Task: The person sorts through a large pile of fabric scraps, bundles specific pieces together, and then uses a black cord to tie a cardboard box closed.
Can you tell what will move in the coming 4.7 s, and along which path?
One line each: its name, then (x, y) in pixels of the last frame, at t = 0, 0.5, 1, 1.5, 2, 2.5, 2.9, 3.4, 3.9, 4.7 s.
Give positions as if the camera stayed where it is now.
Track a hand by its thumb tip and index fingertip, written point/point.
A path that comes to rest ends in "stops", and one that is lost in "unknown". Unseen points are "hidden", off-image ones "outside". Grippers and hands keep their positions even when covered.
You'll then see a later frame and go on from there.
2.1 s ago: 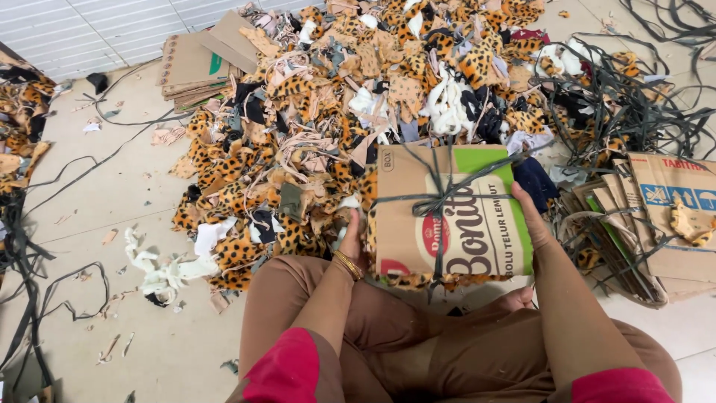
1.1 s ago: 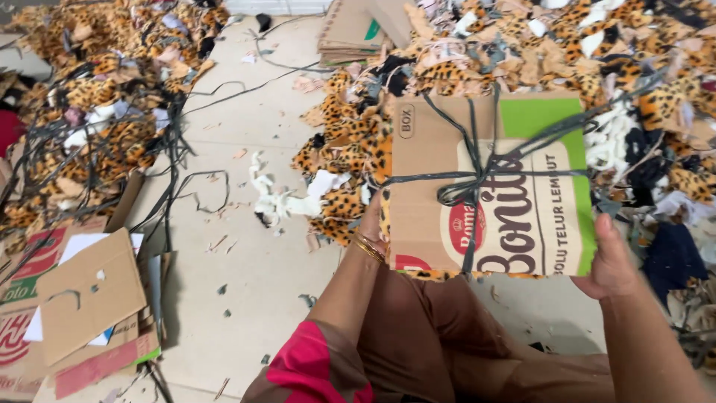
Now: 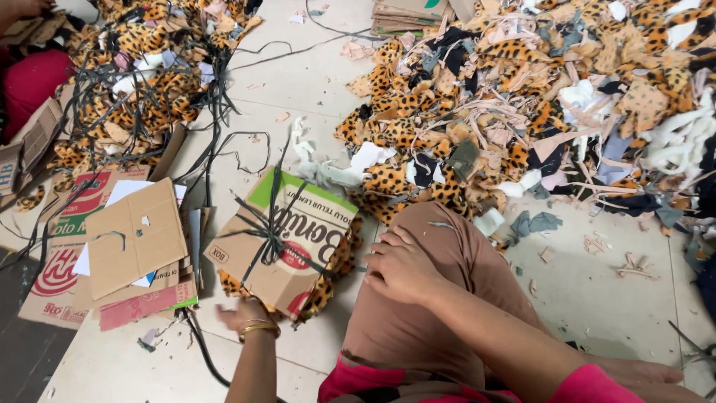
tied Bonita cardboard bundle: (285, 243) (291, 245) (472, 205) stops
long black cord: hidden hidden outside outside outside outside outside (626, 262) (624, 261) outside
left hand: (243, 278)/(229, 288) (335, 240)/(314, 215) (501, 223)/(492, 174) (538, 294)/(543, 271) (541, 288)/(533, 272) (526, 243)/(517, 239) (574, 267)/(577, 258) (579, 267)/(583, 262) (591, 257)/(593, 268) (514, 202)/(529, 207)
right hand: (365, 281)/(364, 262) (368, 282)/(371, 266) (489, 277)/(478, 267) (682, 322)/(678, 312) (712, 307)/(707, 301) outside outside (616, 266)/(616, 234) (605, 272)/(608, 260) outside

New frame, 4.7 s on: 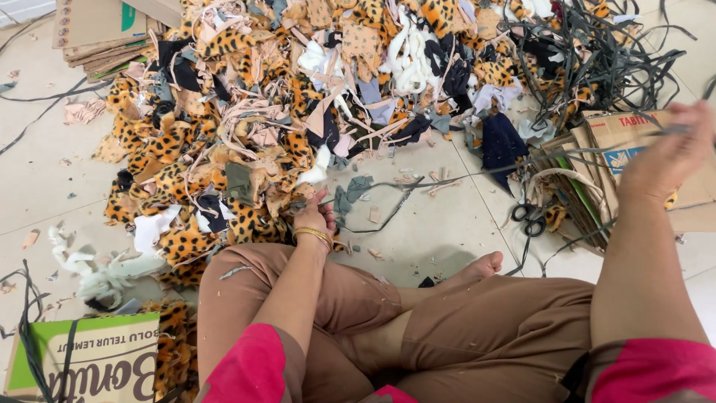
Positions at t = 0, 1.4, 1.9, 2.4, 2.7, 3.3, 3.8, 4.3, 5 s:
long black cord: (447, 181) (415, 197) (436, 198) (436, 210) stops
black cord piece: (599, 229) (599, 229) (599, 229) (599, 229) (604, 229) (613, 228) (611, 161) (423, 165) (503, 139)
left hand: (310, 195)/(327, 190) (275, 199)/(266, 199) (394, 254)/(394, 208) (391, 241)/(372, 224) (390, 239)/(375, 225) (389, 236)/(377, 222) (391, 231)/(382, 219) (387, 205)/(399, 210) (400, 232)/(394, 221)
right hand: (689, 114)/(676, 108) (520, 193)/(526, 187) (494, 198)/(485, 192) (506, 184)/(505, 175) (575, 197)/(585, 209) (599, 213)/(654, 216) (645, 135)/(662, 117) (413, 222)/(396, 181) (504, 194)/(504, 193)

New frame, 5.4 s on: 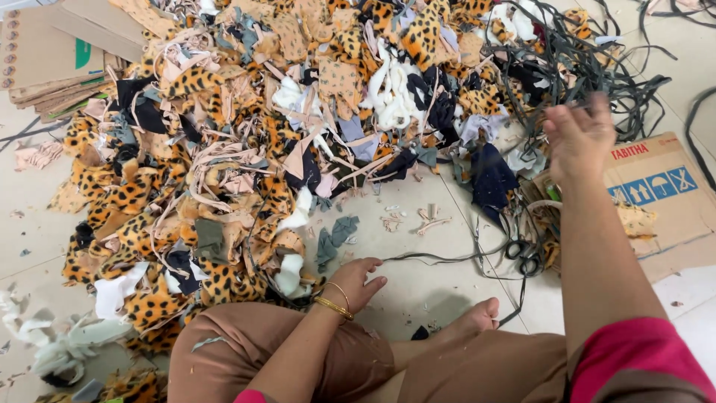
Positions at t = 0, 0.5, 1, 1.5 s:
black cord strand: hidden (528, 155) (525, 134) (471, 216)
left hand: (385, 278)/(381, 263) (381, 280)/(379, 265) (378, 283)/(375, 268) (379, 269)/(394, 275)
right hand: (553, 109)/(591, 89) (524, 171)/(539, 156) (521, 154)/(523, 146) (450, 263)/(443, 264)

